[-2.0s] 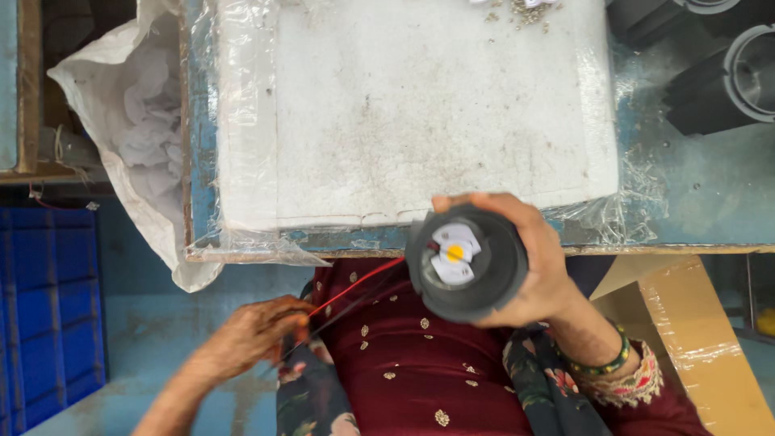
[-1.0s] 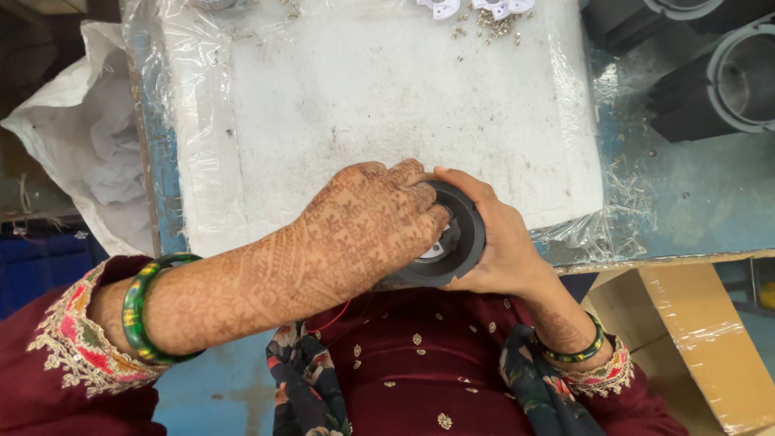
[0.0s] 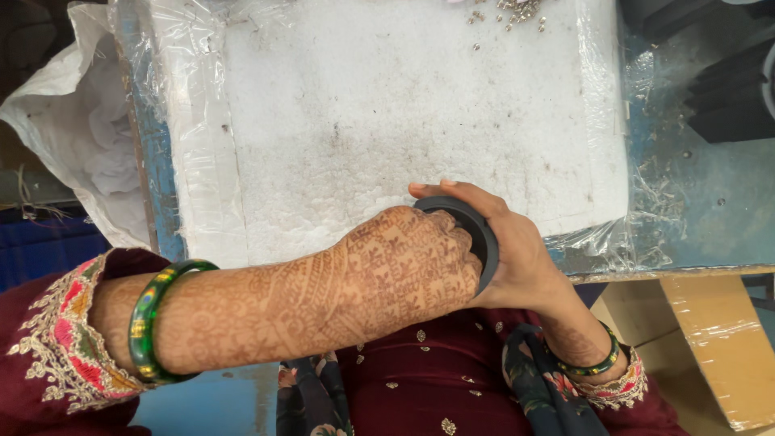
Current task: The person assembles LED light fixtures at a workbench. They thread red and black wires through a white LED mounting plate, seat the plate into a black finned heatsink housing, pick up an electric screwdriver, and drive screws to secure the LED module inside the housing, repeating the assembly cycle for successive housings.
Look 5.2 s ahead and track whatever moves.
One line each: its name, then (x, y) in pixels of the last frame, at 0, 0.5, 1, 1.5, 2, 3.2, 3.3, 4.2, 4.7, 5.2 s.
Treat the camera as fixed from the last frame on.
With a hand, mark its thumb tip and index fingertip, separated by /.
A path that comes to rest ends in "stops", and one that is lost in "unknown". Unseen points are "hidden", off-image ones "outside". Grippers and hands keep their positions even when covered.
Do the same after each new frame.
black finned housing with wired LED plate: (466, 242) (448, 251) (445, 255) (446, 252) (447, 254) outside outside outside stops
black finned housing: (678, 15) (678, 15) (678, 15) (678, 15) (678, 15) (678, 15) (678, 15) (646, 33) (465, 182) (454, 179)
left hand: (449, 283)/(463, 265) (412, 318)/(431, 290) (424, 324)/(458, 310) (382, 278)/(396, 275) (390, 288)/(398, 275) outside outside (541, 75)/(562, 74) (397, 215)/(419, 213) (424, 222)/(432, 212)
right hand: (429, 298)/(447, 183) (429, 302)/(447, 189) (429, 292)/(443, 195) (430, 301)/(449, 186) (436, 304)/(441, 183) (578, 166)/(547, 153) (564, 173)/(534, 159) (605, 177)/(628, 152) (499, 229)/(567, 147) (450, 234)/(502, 130)

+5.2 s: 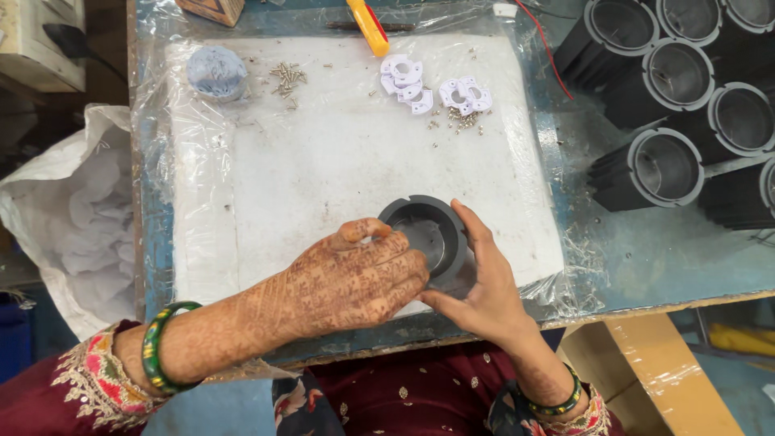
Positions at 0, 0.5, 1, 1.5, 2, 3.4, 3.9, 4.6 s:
white LED mounting plate: (402, 73) (402, 73) (402, 73) (393, 78) (385, 82) (383, 150) (393, 152) (417, 149)
LED chip with red and black wires: hidden hidden hidden hidden hidden hidden outside (555, 190)
left hand: (401, 284)/(409, 275) (386, 301)/(420, 207) (396, 287)/(400, 211) (406, 73)/(417, 46) (397, 101)/(388, 81) (381, 152)/(370, 157) (391, 154)/(381, 156) (413, 153)/(404, 152)
right hand: (423, 295)/(460, 204) (442, 303)/(469, 220) (466, 274)/(482, 218) (460, 253)/(479, 203) (440, 254)/(453, 209) (727, 138)/(759, 85) outside (534, 299)/(521, 289)

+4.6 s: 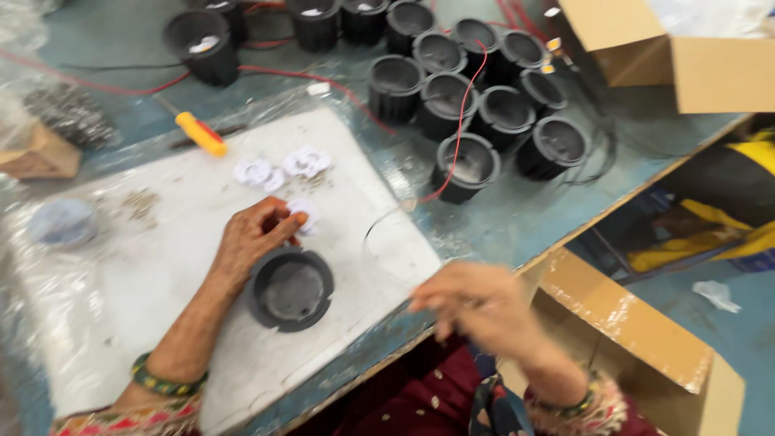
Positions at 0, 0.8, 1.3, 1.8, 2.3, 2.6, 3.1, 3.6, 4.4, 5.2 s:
white LED mounting plate: (303, 216) (325, 208) (294, 224) (295, 213) (310, 224) (309, 223) (317, 200) (267, 219) (291, 221) (290, 220)
LED chip with red and black wires: (409, 206) (432, 241) (433, 237) (333, 221) (310, 200) (301, 185) (316, 210) (268, 217) (291, 220) (292, 220)
left hand: (300, 220)/(294, 222) (319, 215)/(311, 196) (279, 219)/(290, 197) (291, 216)/(285, 208) (298, 203)/(300, 202) (303, 200)/(303, 196) (308, 217)/(307, 190) (264, 223)/(265, 207) (282, 228)/(281, 215) (286, 223)/(284, 214)
right hand: (435, 300)/(420, 296) (429, 253)/(417, 232) (435, 242)/(435, 228) (346, 230)/(333, 208) (315, 219)/(308, 192) (319, 219)/(314, 185) (322, 211)/(316, 180) (255, 206)/(241, 181) (129, 203)/(130, 200) (101, 213)/(100, 212)

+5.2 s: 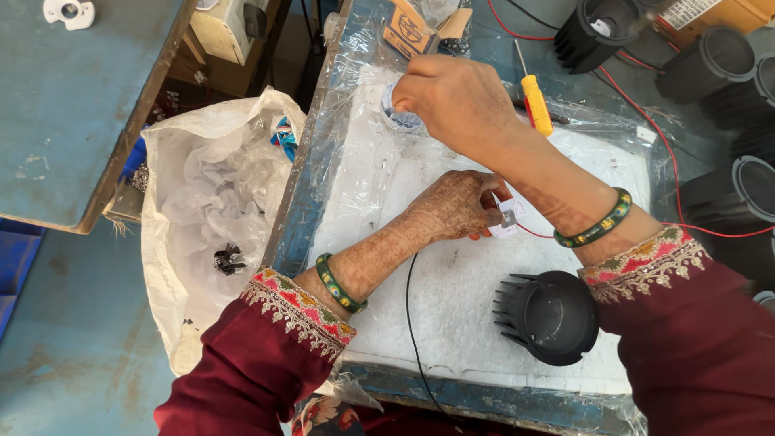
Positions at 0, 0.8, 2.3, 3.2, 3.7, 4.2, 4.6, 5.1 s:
LED chip with red and black wires: (507, 218) (509, 217) (509, 218) (508, 215) (494, 213) stops
small paste applicator stick: hidden hidden (434, 105) (509, 77) (511, 213) (507, 215) (507, 214) (513, 211)
left hand: (505, 218)/(501, 206) (501, 219)/(504, 205) (506, 223)/(503, 209) (500, 218)/(505, 203) (482, 212)/(488, 197) stops
right hand: (403, 106)/(404, 105) (424, 112)/(412, 117) (454, 97)/(444, 96) (540, 84)/(527, 78) (545, 217)/(538, 209) (531, 223)/(526, 209) (531, 222)/(527, 207) (538, 219)/(534, 204)

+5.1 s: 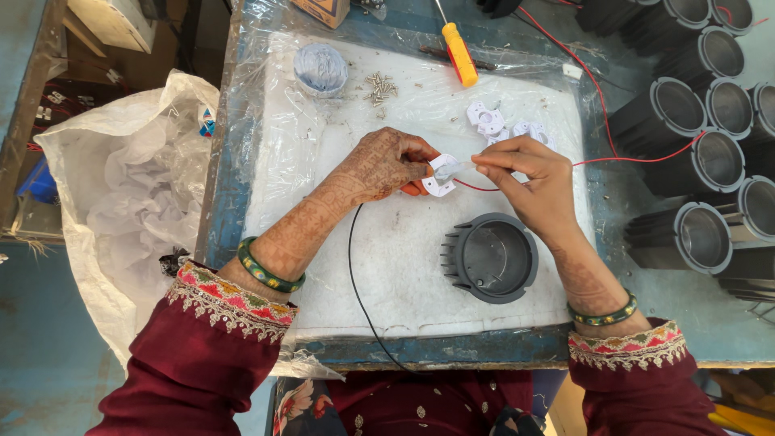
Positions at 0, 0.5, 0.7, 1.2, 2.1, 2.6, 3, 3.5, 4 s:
LED chip with red and black wires: (442, 177) (443, 176) (444, 175) (445, 176) (445, 174) (446, 174) (447, 173) (456, 173) (456, 170)
small paste applicator stick: (458, 167) (464, 162) (469, 165) (461, 165) (461, 168) (468, 172) (465, 106) hidden hidden
left hand: (431, 174)/(436, 160) (430, 174)/(437, 161) (430, 174)/(437, 159) (431, 173)/(440, 160) (432, 172)/(438, 159) (433, 172)/(441, 160) (436, 172)/(441, 159) (444, 171)/(452, 163) (442, 168)/(451, 157)
right hand: (483, 171)/(476, 157) (492, 160)/(485, 146) (498, 164)/(492, 151) (483, 160)/(477, 149) (482, 164)/(478, 153) (495, 165)/(491, 155) (492, 109)/(488, 98) (375, 64)/(364, 62) (452, 112)/(448, 100)

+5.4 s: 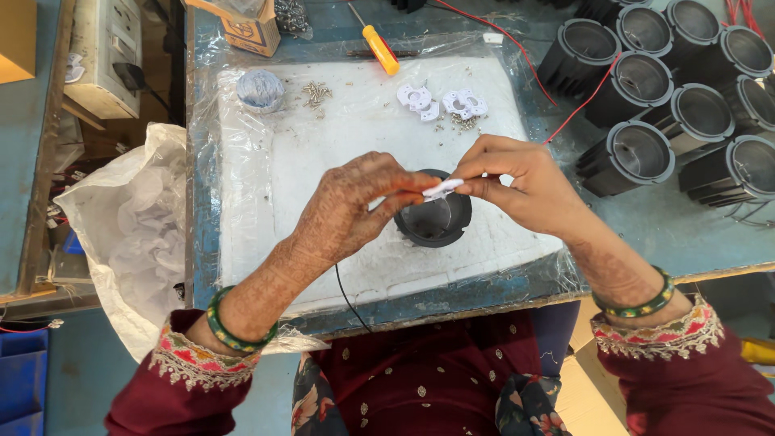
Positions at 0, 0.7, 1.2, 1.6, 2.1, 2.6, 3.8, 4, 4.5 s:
black finned housing: (434, 216) (434, 216) (434, 216) (434, 216) (434, 216) (434, 216) (443, 240) stops
white LED mounting plate: (442, 189) (438, 210) (438, 217) (434, 221) (434, 221) (431, 222) (432, 258) stops
LED chip with red and black wires: (442, 190) (435, 208) (438, 215) (433, 219) (432, 218) (430, 221) (435, 257) stops
left hand: (412, 206)/(434, 178) (406, 220)/(427, 216) (408, 221)/(426, 226) (407, 228)/(416, 233) (405, 269)/(428, 230) (400, 253)/(420, 234) (404, 307)/(422, 283) (401, 309)/(415, 292) (400, 306)/(417, 286)
right hand: (462, 189)/(451, 180) (482, 203)/(445, 206) (477, 223)/(446, 218) (477, 230)/(444, 226) (476, 218)/(449, 210) (421, 287)/(474, 201) (453, 305)/(412, 223) stops

